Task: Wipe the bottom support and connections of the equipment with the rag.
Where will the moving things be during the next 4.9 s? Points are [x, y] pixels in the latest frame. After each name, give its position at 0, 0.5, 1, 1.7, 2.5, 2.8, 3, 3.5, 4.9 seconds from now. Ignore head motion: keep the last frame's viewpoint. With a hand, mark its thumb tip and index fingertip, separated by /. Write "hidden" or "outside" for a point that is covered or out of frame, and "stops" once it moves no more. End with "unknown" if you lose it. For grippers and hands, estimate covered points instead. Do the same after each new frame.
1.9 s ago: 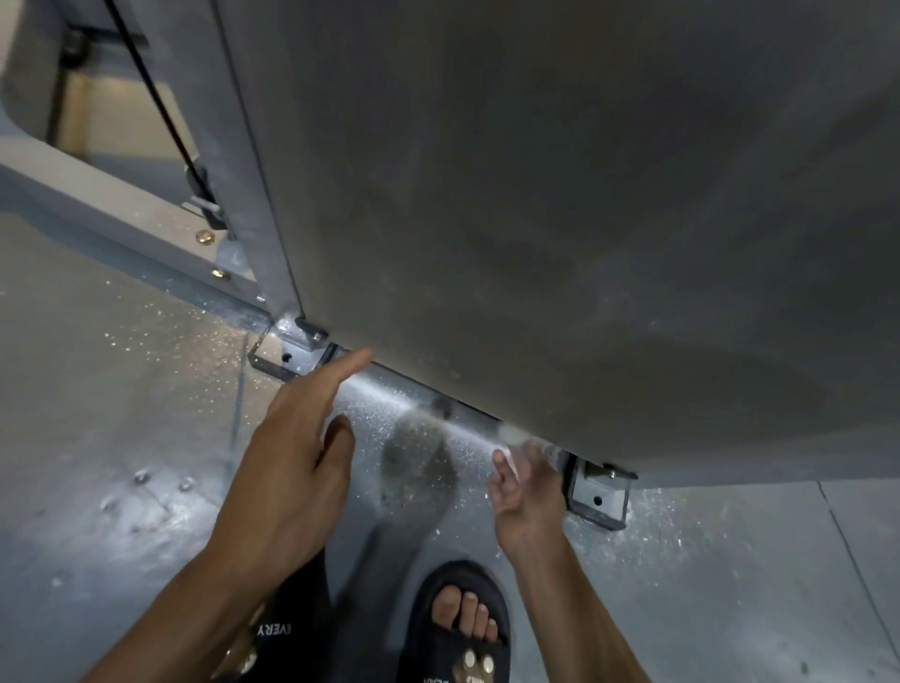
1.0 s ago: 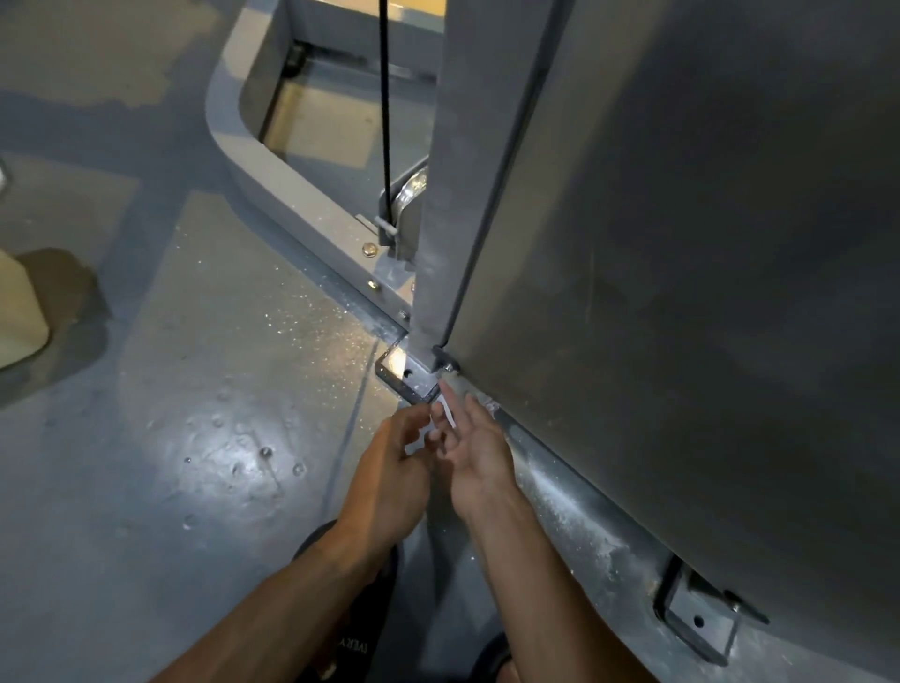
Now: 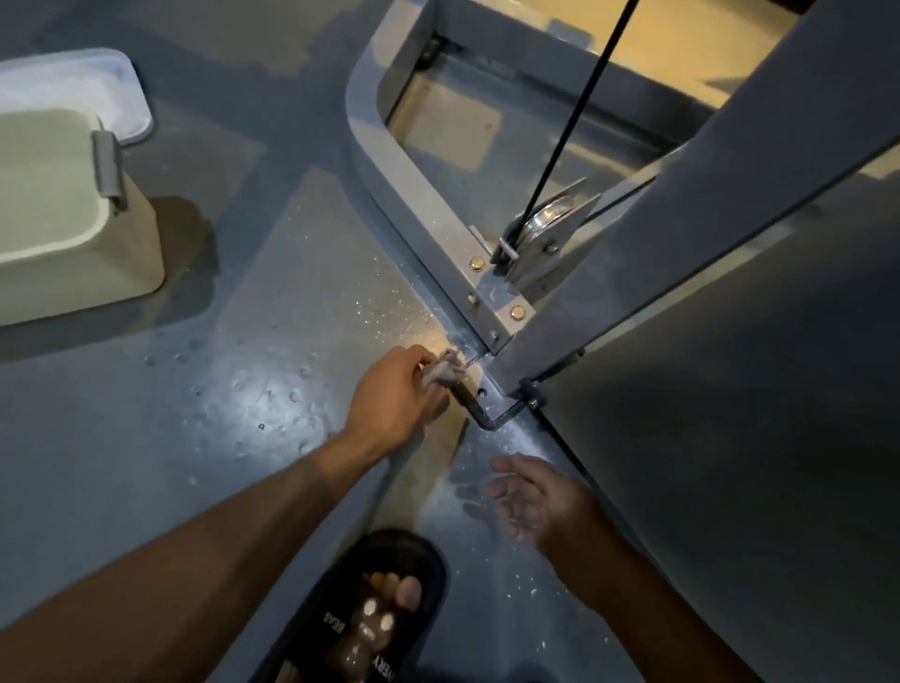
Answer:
small gray rag: [443, 370] [481, 358] [473, 341] [481, 367] [476, 366] [500, 417] [494, 397] [522, 446] [526, 426]
left hand: [448, 379]/[440, 375] [478, 352]/[485, 354] [464, 335]/[469, 337] [479, 362]/[476, 364] [476, 353]/[469, 366] [494, 408]/[489, 416] [485, 390]/[485, 405] [502, 444]/[502, 446] [515, 419]/[515, 423]
right hand: [508, 463]/[490, 473] [504, 486]/[481, 486] [490, 499]/[470, 507] [493, 490]/[473, 491] [500, 493]/[477, 490] [502, 498]/[480, 495] [501, 502]/[479, 498] [498, 501]/[479, 500] [490, 512]/[471, 511]

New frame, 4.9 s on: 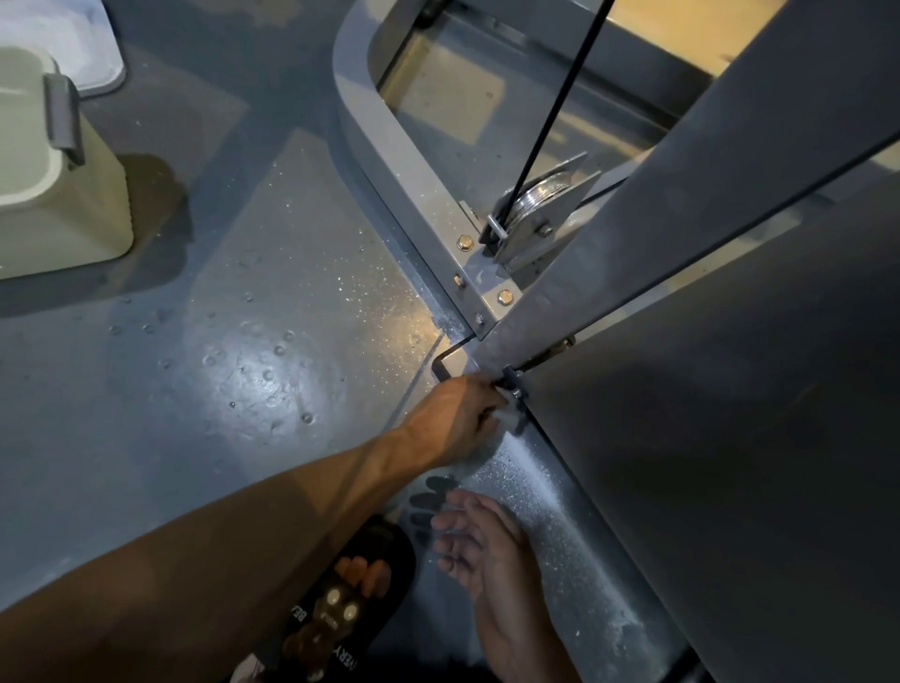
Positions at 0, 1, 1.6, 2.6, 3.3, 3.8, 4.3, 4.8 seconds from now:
small gray rag: [508, 417] [438, 333] [470, 330] [446, 331] [472, 342] [469, 394] [500, 404] [511, 405]
left hand: [496, 409]/[497, 412] [443, 331]/[439, 346] [471, 328]/[462, 338] [452, 319]/[441, 334] [473, 345]/[465, 342] [459, 378]/[461, 377] [484, 391]/[497, 376] [496, 391]/[499, 390]
right hand: [463, 504]/[444, 502] [472, 506]/[451, 499] [468, 509]/[449, 504] [473, 494]/[455, 488] [477, 479]/[461, 464] [475, 473]/[455, 463] [480, 486]/[462, 478] [476, 495]/[457, 488]

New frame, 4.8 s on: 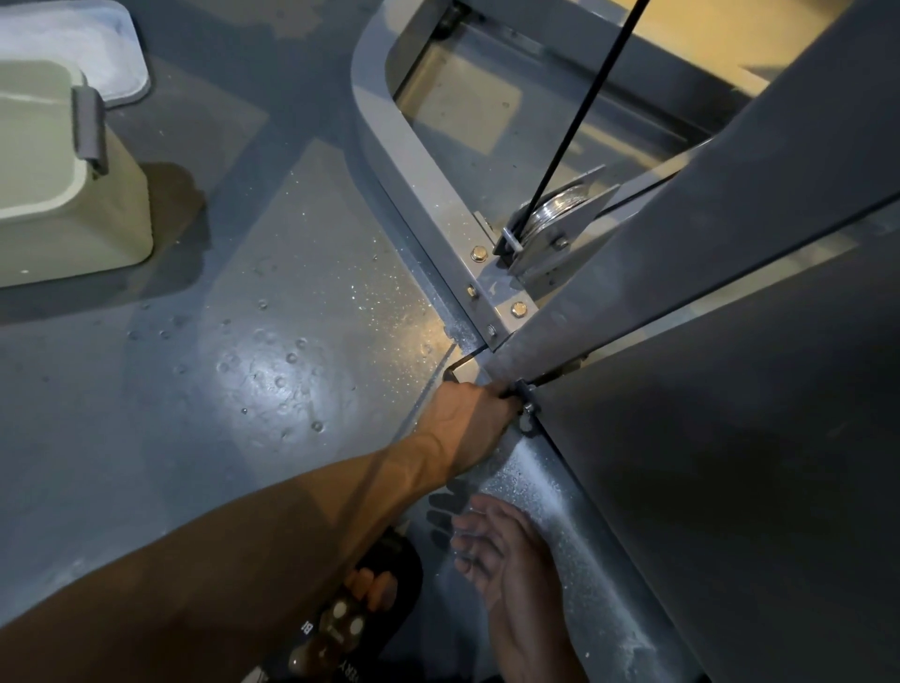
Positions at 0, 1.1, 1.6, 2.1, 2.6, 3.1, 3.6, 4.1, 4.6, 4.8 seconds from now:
small gray rag: [523, 418] [472, 362] [476, 355] [494, 341] [503, 353] [498, 356] [479, 361] [493, 347] [527, 338] [505, 354]
left hand: [508, 404]/[511, 402] [472, 364]/[473, 381] [475, 370]/[474, 369] [503, 350]/[488, 344] [518, 371]/[498, 365] [515, 375]/[497, 371] [490, 371]/[485, 369] [497, 345]/[494, 338] [537, 343]/[514, 352] [515, 353]/[500, 353]
right hand: [486, 511]/[467, 503] [495, 496]/[475, 490] [498, 494]/[478, 486] [495, 495]/[476, 488] [491, 496]/[474, 487] [492, 501]/[475, 493] [504, 505]/[483, 495] [509, 500]/[486, 492] [535, 477]/[525, 459] [556, 456]/[554, 429]

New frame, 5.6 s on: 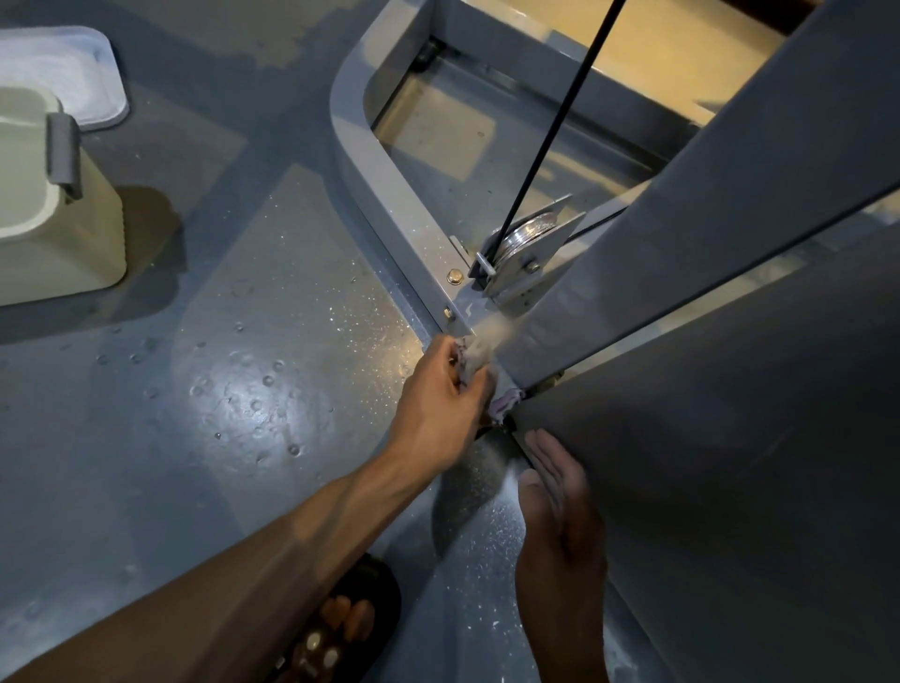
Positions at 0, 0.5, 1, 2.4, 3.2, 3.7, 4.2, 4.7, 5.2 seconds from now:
small gray rag: [482, 359] [499, 354] [551, 317] [817, 73] outside hidden hidden hidden hidden
left hand: [496, 359]/[483, 360] [519, 343]/[503, 344] [557, 304]/[541, 306] [784, 67]/[813, 38] unknown
right hand: [528, 480]/[537, 428] [525, 470]/[537, 431] [569, 506]/[572, 440] unknown

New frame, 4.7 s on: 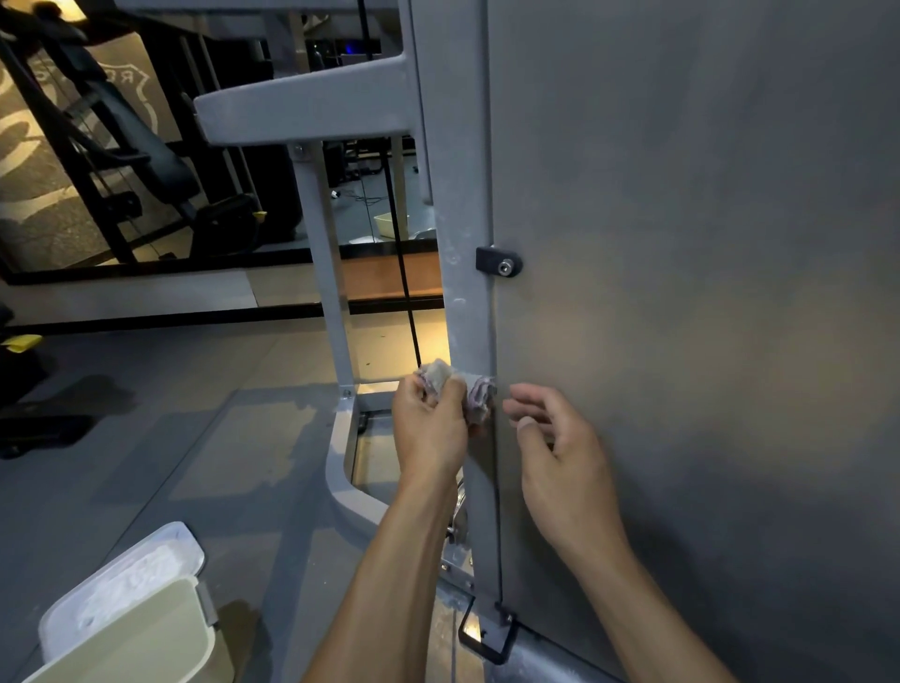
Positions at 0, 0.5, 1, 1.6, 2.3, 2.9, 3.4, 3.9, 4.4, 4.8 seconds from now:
small gray rag: [461, 389] [458, 395] [454, 335] [452, 318] [449, 277] [459, 272] [469, 242] [477, 235] [463, 186] [449, 142]
left hand: [456, 381]/[452, 378] [449, 385]/[448, 385] [449, 330]/[443, 333] [449, 310]/[444, 314] [450, 271]/[449, 265] [459, 298]/[457, 268] [450, 266]/[460, 232] [440, 250]/[466, 229] [429, 195]/[449, 177] [412, 154]/[434, 136]
right hand: [527, 419]/[506, 391] [523, 416]/[500, 394] [517, 405]/[494, 378] [516, 401]/[494, 373] [519, 402]/[498, 373] [534, 389]/[515, 358] [537, 383]/[523, 353] [543, 388]/[525, 355] [534, 383]/[518, 351] [525, 385]/[496, 316]

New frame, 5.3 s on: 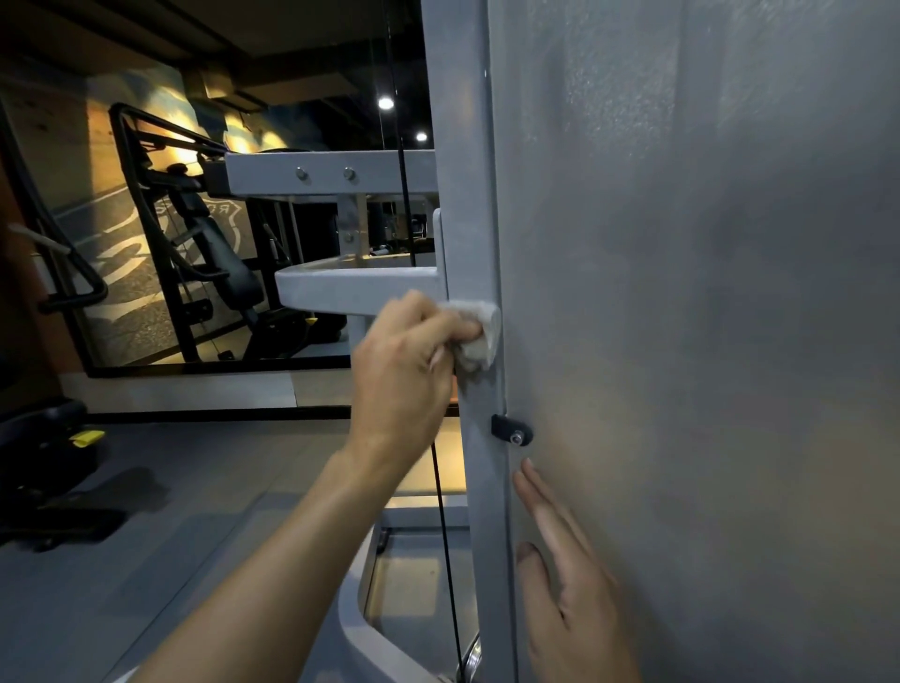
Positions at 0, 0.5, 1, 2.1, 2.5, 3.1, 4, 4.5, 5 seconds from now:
small gray rag: [478, 334] [478, 302] [478, 304] [523, 429] [520, 430] [505, 433] [429, 411] [435, 381] hidden
left hand: [449, 337]/[465, 329] [450, 308]/[467, 298] [445, 314]/[464, 303] [486, 434]/[511, 422] [479, 435]/[511, 426] [474, 456]/[499, 426] [424, 423]/[428, 401] [430, 385]/[430, 369] unknown
right hand: [532, 554]/[508, 472] [534, 550]/[513, 472] [543, 550]/[520, 479] [547, 552]/[524, 482] [563, 551]/[543, 484] [530, 565]/[509, 511] [510, 560]/[484, 524] [487, 503]/[465, 478] unknown

